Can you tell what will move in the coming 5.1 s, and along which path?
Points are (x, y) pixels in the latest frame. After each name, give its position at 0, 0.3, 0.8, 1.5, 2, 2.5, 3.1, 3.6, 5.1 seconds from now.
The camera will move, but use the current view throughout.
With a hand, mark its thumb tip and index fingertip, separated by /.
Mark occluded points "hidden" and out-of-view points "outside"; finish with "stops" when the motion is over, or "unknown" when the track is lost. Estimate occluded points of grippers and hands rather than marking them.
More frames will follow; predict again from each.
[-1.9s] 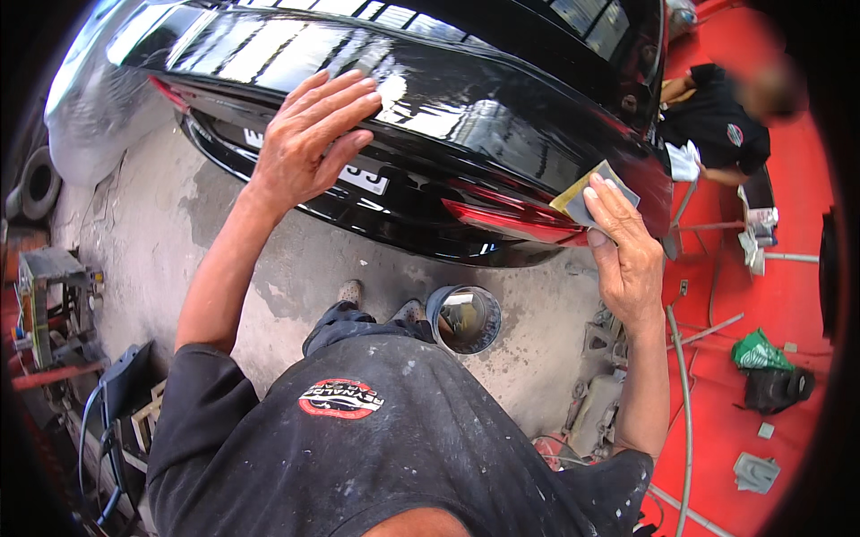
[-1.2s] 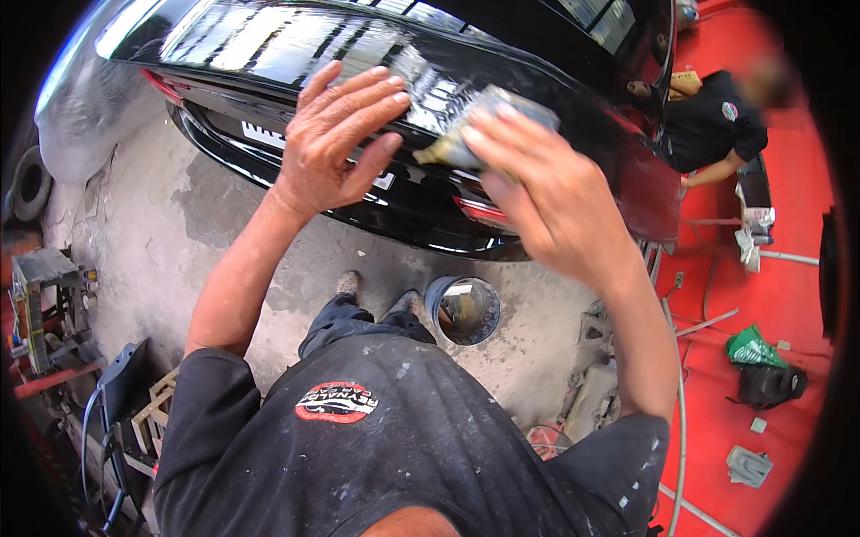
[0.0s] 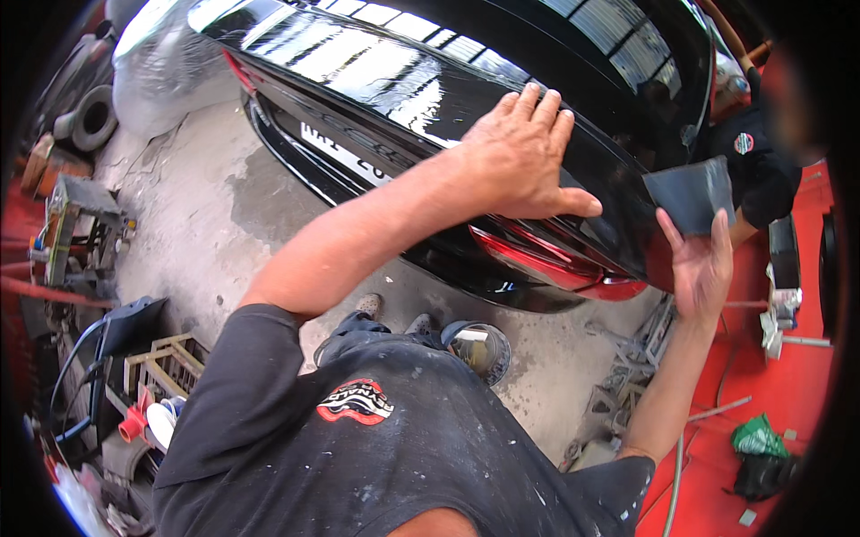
folded grey sandpaper with yellow backing: (689, 196) (634, 188) (412, 73) (385, 33) (296, 19) (265, 9) (253, 22) (400, 15) (452, 355)
left hand: (593, 207)/(562, 108) (575, 195)/(548, 117) (359, 141)/(361, 102) outside outside outside outside (306, 63)/(325, 28) (389, 334)/(387, 329)
right hand: (725, 218)/(707, 188) (634, 211)/(627, 186) (418, 101)/(412, 79) (385, 51)/(381, 35) (300, 32)/(300, 14) (272, 22)/(266, 4) (256, 37)/(255, 20) (397, 20)/(401, 29) (456, 358)/(455, 360)

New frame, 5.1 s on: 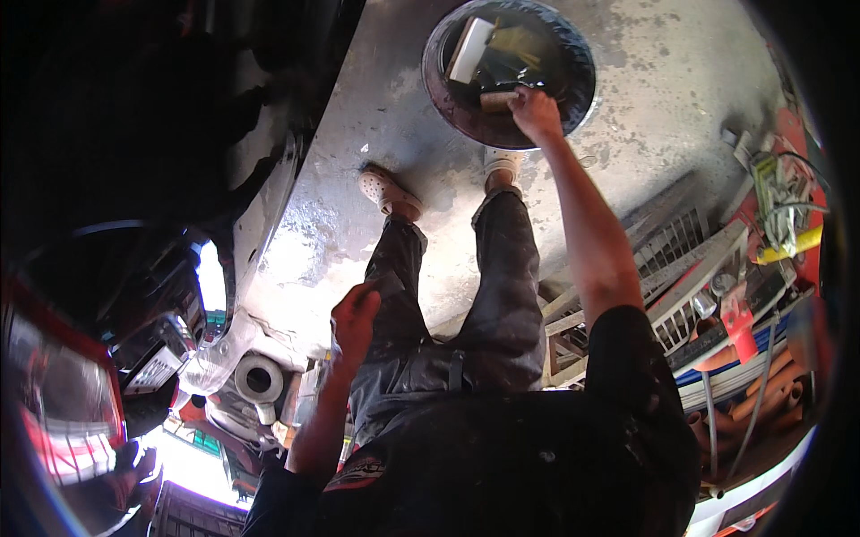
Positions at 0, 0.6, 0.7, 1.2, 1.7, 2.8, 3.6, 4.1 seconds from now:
folded grey sandpaper with yellow backing: (501, 101) (517, 81) (522, 92) (549, 198) (426, 480) (144, 505) (147, 468) (156, 462)
thin black sanding pad: (387, 290) (399, 290) (415, 281) (504, 287) hidden hidden hidden hidden
left hand: (376, 295)/(375, 282) (385, 280)/(397, 270) (407, 264)/(418, 258) (535, 236)/(531, 205) (402, 492)/(382, 489) (180, 467)/(164, 473) (172, 451)/(155, 453) (169, 443)/(155, 457)
right hand: (509, 97)/(515, 95) (525, 86)/(526, 88) (548, 97)/(540, 98) (625, 224)/(597, 192) (457, 462)/(428, 435) (149, 510)/(144, 499) (143, 469)/(141, 469) (161, 463)/(154, 462)

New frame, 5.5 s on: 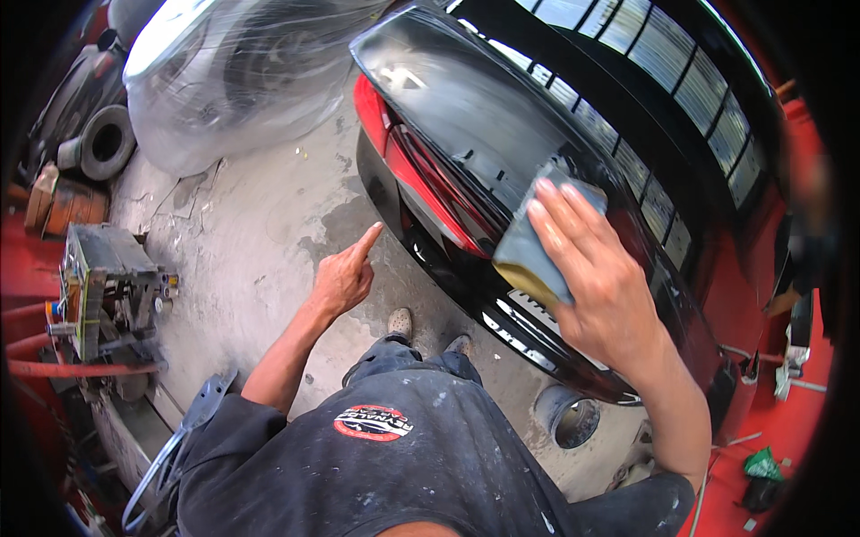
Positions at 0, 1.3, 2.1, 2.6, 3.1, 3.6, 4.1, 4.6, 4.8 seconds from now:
folded grey sandpaper with yellow backing: (544, 236) (423, 109) (402, 93) (425, 97) (416, 85) (554, 269) (578, 206) (531, 135) (585, 216)
left hand: (362, 266)/(376, 223) (340, 290)/(343, 256) (331, 281)/(336, 248) (337, 281)/(342, 248) (334, 273)/(341, 242) (341, 276)/(354, 247) (347, 290)/(359, 265) (342, 301)/(351, 279) (339, 303)/(347, 282)
right hand: (555, 282)/(538, 208) (440, 130)/(415, 90) (425, 106)/(396, 73) (451, 113)/(420, 75) (433, 110)/(434, 62) (555, 310)/(554, 230) (582, 242)/(571, 180) (544, 166)/(528, 110) (586, 246)/(572, 181)

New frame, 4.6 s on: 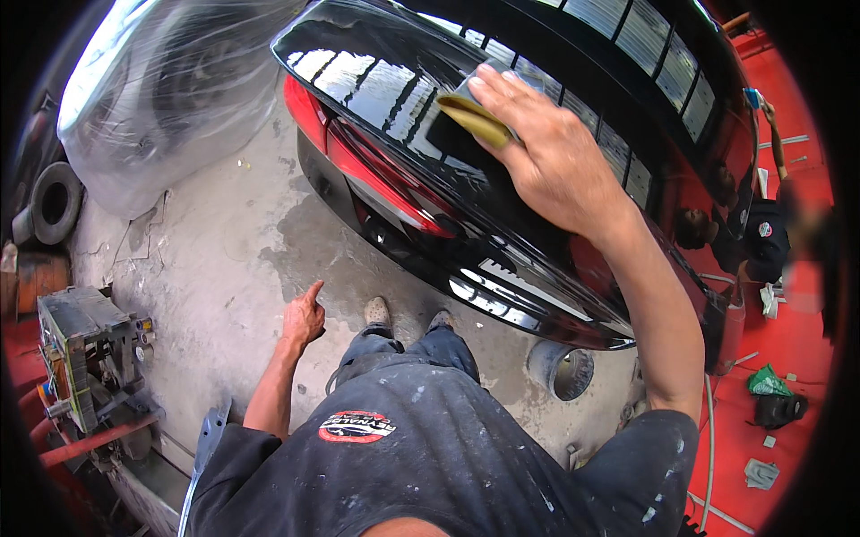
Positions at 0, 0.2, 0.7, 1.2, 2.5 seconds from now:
folded grey sandpaper with yellow backing: (481, 107) (551, 184) (554, 189) (557, 199) (462, 180)
right hand: (499, 138)/(474, 82) (557, 214)/(533, 150) (563, 214)/(527, 151) (567, 234)/(537, 173) (503, 228)/(452, 159)

